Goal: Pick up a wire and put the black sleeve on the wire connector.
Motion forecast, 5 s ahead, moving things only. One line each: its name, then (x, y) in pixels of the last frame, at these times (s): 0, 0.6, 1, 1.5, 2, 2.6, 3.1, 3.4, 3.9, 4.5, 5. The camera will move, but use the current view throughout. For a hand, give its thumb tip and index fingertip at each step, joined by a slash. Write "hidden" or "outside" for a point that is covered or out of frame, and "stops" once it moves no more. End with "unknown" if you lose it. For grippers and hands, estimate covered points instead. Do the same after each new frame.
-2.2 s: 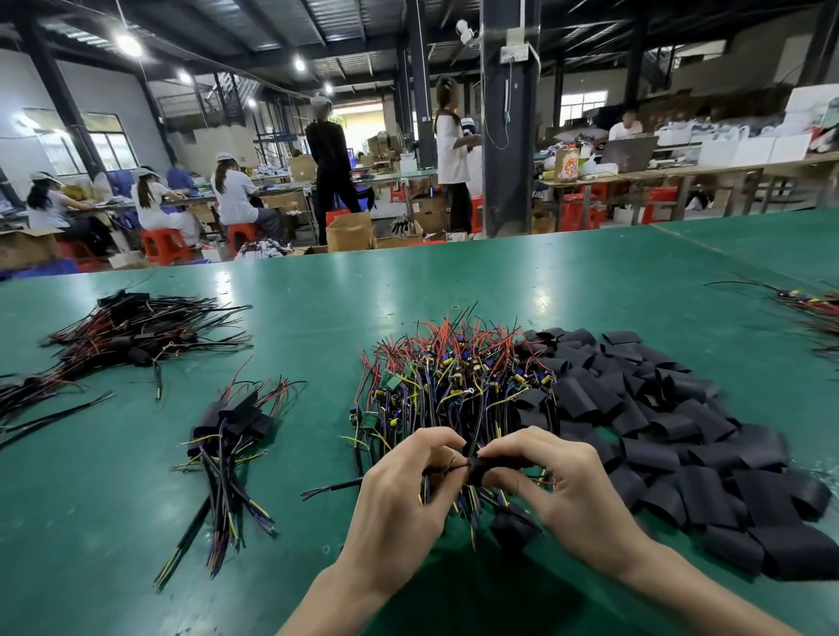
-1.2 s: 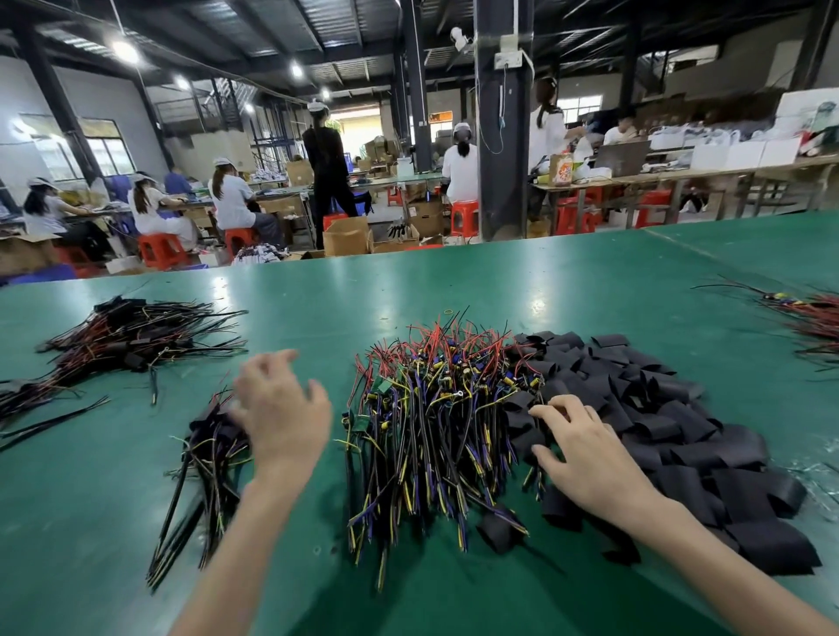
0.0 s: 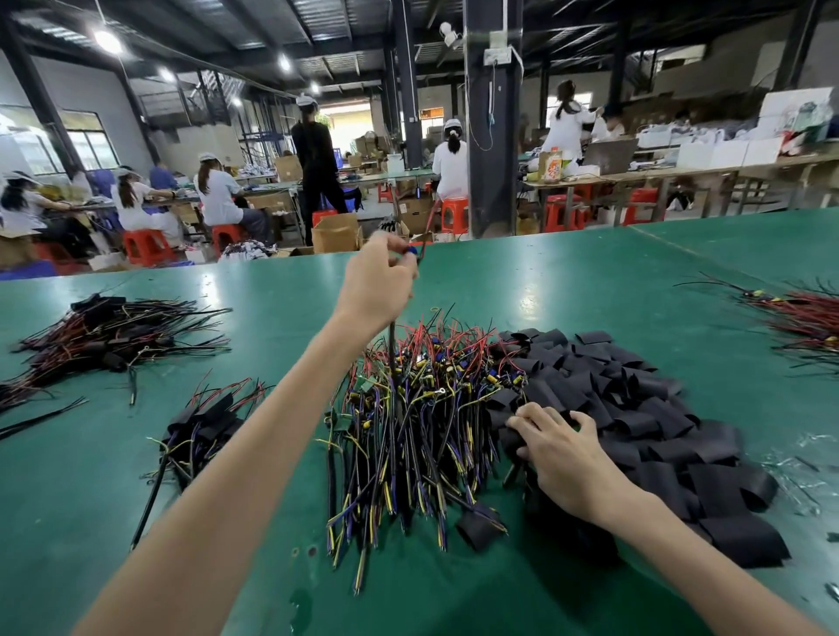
wire harness with connector board: (406, 252) (347, 415) (356, 423) (359, 426) (355, 422) (368, 430) (404, 448) (385, 454) (347, 440) (351, 442) (366, 446)
black sleeve: (515, 442) (504, 426) (504, 419) (500, 415) (492, 417) (488, 425) (474, 436) (486, 427) (498, 414) (498, 416) (491, 418)
left hand: (408, 254)/(410, 250) (359, 421)/(358, 405) (363, 429)/(371, 411) (365, 426)/(376, 416) (359, 425)/(368, 415) (382, 434)/(382, 419) (409, 461)/(417, 431) (408, 451)/(413, 432) (373, 427)/(383, 423) (380, 431)/(388, 435) (391, 439)/(394, 440)
right hand: (527, 443)/(502, 414) (537, 446)/(490, 410) (493, 433)/(486, 395) (498, 433)/(488, 395) (499, 437)/(477, 399) (486, 445)/(472, 401) (471, 454)/(459, 412) (477, 445)/(468, 403) (492, 433)/(487, 394) (490, 435)/(482, 396) (488, 437)/(476, 398)

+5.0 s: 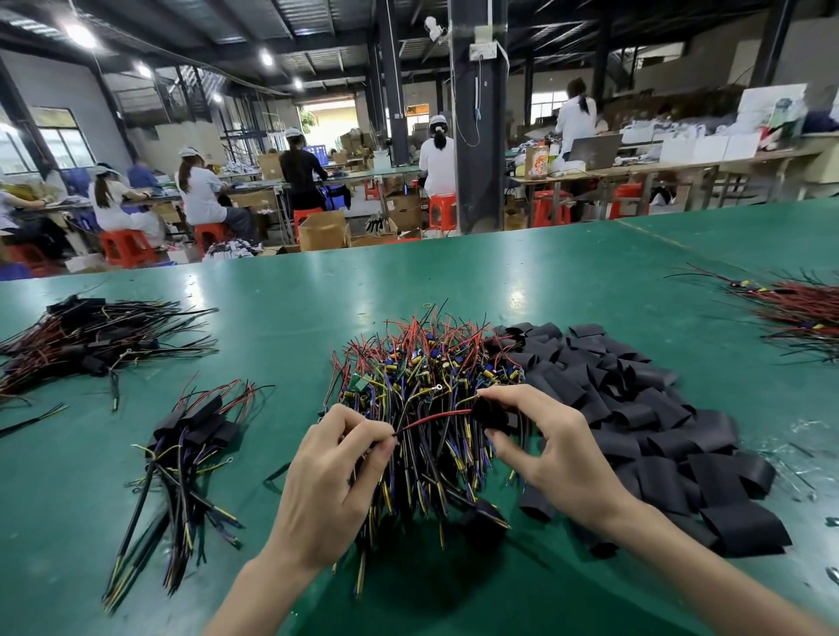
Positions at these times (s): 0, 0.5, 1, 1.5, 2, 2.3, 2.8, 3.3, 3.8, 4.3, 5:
wire harness with connector board: (364, 446) (404, 446) (424, 454) (424, 459) (428, 462) (431, 458) (434, 457) (442, 466) (452, 465) (453, 468) (349, 399)
black sleeve: (492, 413) (467, 445) (459, 453) (458, 458) (462, 464) (465, 459) (464, 457) (462, 465) (460, 465) (457, 468) (349, 399)
left hand: (391, 438)/(394, 439) (404, 461)/(415, 420) (424, 462)/(430, 432) (427, 469)/(433, 432) (427, 472)/(431, 427) (423, 468)/(429, 425) (430, 471)/(427, 428) (431, 477)/(431, 430) (425, 463)/(420, 420) (433, 467)/(429, 433) (330, 406)/(324, 394)
right hand: (490, 432)/(476, 393) (472, 465)/(452, 425) (462, 473)/(440, 426) (462, 474)/(437, 428) (459, 475)/(436, 435) (461, 471)/(440, 438) (463, 477)/(441, 436) (464, 477)/(440, 440) (455, 477)/(437, 437) (455, 480)/(434, 439) (475, 434)/(471, 375)

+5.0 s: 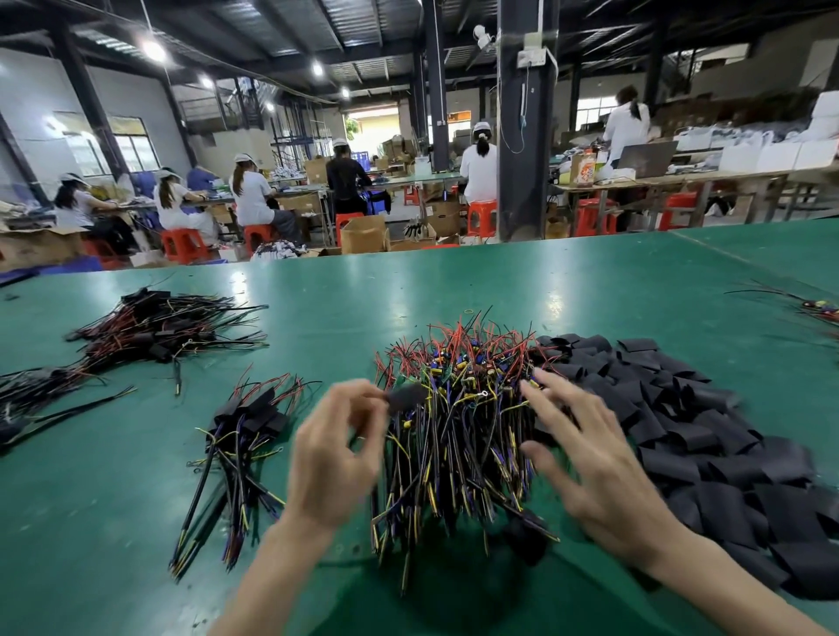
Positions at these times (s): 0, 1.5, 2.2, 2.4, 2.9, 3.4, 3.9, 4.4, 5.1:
wire harness with connector board: (404, 399) (265, 402) stops
black sleeve: (404, 399) (265, 402) stops
wire harness with connector board: hidden (422, 353) (388, 388) (392, 421) (400, 441) (407, 450) (405, 447) (408, 451) (444, 459)
black sleeve: hidden (563, 439) (555, 422) (549, 426) (545, 428) (538, 437) (554, 429) (541, 428) (529, 449)
left hand: (383, 404)/(378, 392) (419, 356)/(415, 365) (397, 378)/(400, 387) (395, 415)/(403, 423) (412, 434)/(414, 444) (418, 442)/(421, 453) (415, 438)/(417, 452) (420, 440)/(421, 455) (449, 474)/(465, 418)
right hand: (526, 443)/(522, 383) (536, 447)/(550, 440) (540, 437)/(542, 405) (539, 444)/(538, 409) (543, 450)/(532, 412) (541, 459)/(527, 419) (553, 448)/(543, 414) (543, 450)/(528, 411) (534, 463)/(519, 426)

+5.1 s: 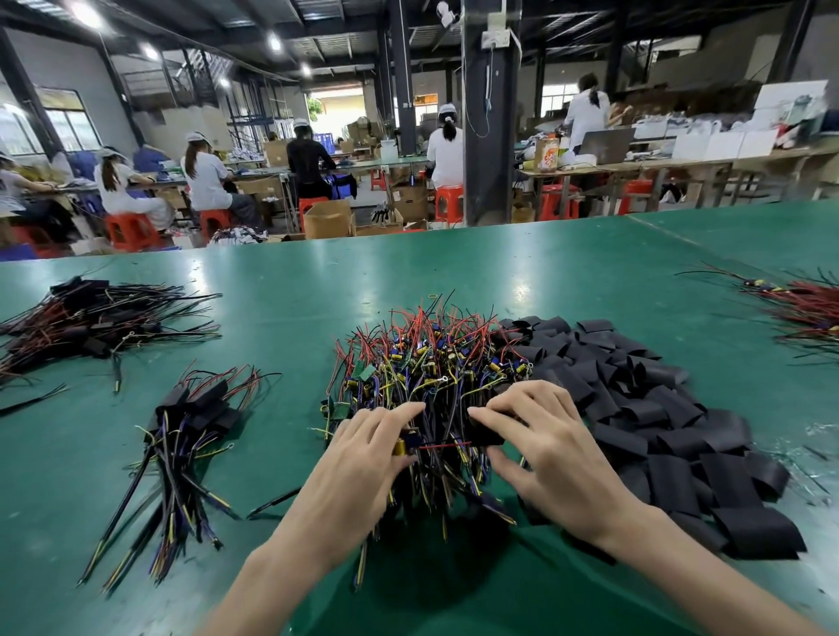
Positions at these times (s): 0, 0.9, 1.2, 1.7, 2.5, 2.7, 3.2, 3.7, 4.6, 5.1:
wire harness with connector board: (401, 446) (434, 460) (434, 454) (441, 454) (444, 447) (446, 450) (453, 451) (457, 460) (183, 400) (209, 394)
black sleeve: (486, 431) (464, 456) (462, 454) (464, 458) (465, 447) (466, 447) (463, 451) (464, 460) (183, 400) (209, 394)
left hand: (407, 462)/(422, 404) (438, 467)/(440, 443) (435, 461)/(436, 435) (433, 458)/(446, 428) (430, 449)/(432, 452) (436, 453)/(436, 456) (439, 457)/(439, 458) (441, 460)/(436, 465) (181, 413)/(169, 420) (354, 363)/(347, 371)
right hand: (492, 446)/(477, 410) (465, 468)/(445, 428) (466, 470)/(449, 429) (463, 473)/(445, 431) (473, 470)/(460, 418) (470, 469)/(463, 418) (458, 474)/(456, 424) (461, 473)/(448, 423) (520, 416)/(526, 376) (525, 421)/(522, 397)

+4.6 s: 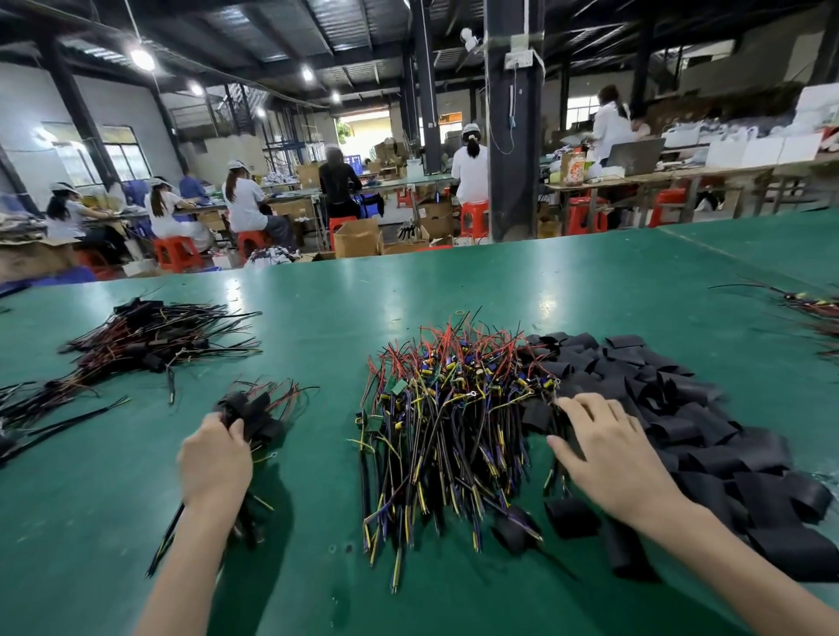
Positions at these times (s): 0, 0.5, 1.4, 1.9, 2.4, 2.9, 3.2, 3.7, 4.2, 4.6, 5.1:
wire harness with connector board: (236, 410) (258, 406) stops
black sleeve: (236, 410) (258, 406) stops
wire harness with connector board: (389, 397) (387, 390) (359, 336) (388, 415) (400, 434) (397, 435) (419, 445) (468, 463) (469, 465) (476, 463) (484, 462)
black sleeve: (572, 515) (572, 515) (570, 505) (543, 441) (542, 427) (539, 424) (540, 433) (504, 462) stops
left hand: (231, 422)/(221, 429) (387, 377)/(381, 385) (368, 333)/(359, 339) (397, 418)/(404, 413) (414, 433)/(420, 433) (413, 431)/(417, 434) (425, 457)/(445, 421) (471, 473)/(476, 448) (469, 474)/(480, 447) (469, 470)/(481, 447) (468, 462)/(473, 458)
right hand: (548, 431)/(554, 392) (553, 436)/(550, 413) (565, 533)/(539, 488) (526, 470)/(524, 438) (522, 450)/(523, 410) (522, 447)/(523, 409) (532, 462)/(526, 421) (503, 486)/(494, 444) (504, 490)/(485, 442) (504, 493)/(488, 444) (491, 491)/(485, 442)

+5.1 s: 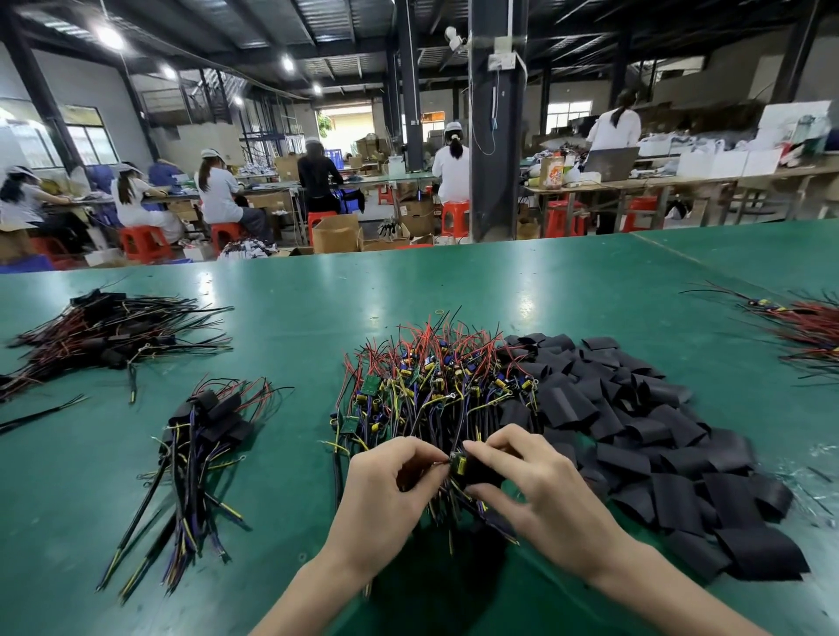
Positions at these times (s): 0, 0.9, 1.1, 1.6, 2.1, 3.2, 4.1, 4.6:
wire harness with connector board: (461, 466) (470, 473) (463, 461) (214, 411) (224, 407) stops
black sleeve: (478, 468) (475, 473) (467, 461) (217, 411) (224, 407) stops
wire harness with connector board: (371, 386) (371, 386) (371, 386) (371, 386) (371, 386) (340, 274) (388, 429) (390, 432)
black sleeve: (493, 535) (493, 535) (493, 535) (493, 535) (509, 531) (524, 444) (522, 435) (520, 434)
left hand: (445, 466)/(450, 462) (452, 474)/(459, 468) (443, 460)/(444, 463) (200, 418)/(190, 406) (353, 391)/(349, 383) (339, 283)/(347, 257) (404, 424)/(409, 426) (407, 426)/(411, 434)
right hand: (468, 494)/(463, 444) (469, 496)/(454, 451) (463, 489)/(456, 425) (522, 493)/(495, 481) (503, 575)/(485, 520) (500, 460)/(508, 432) (506, 453)/(509, 415) (504, 453)/(504, 415)

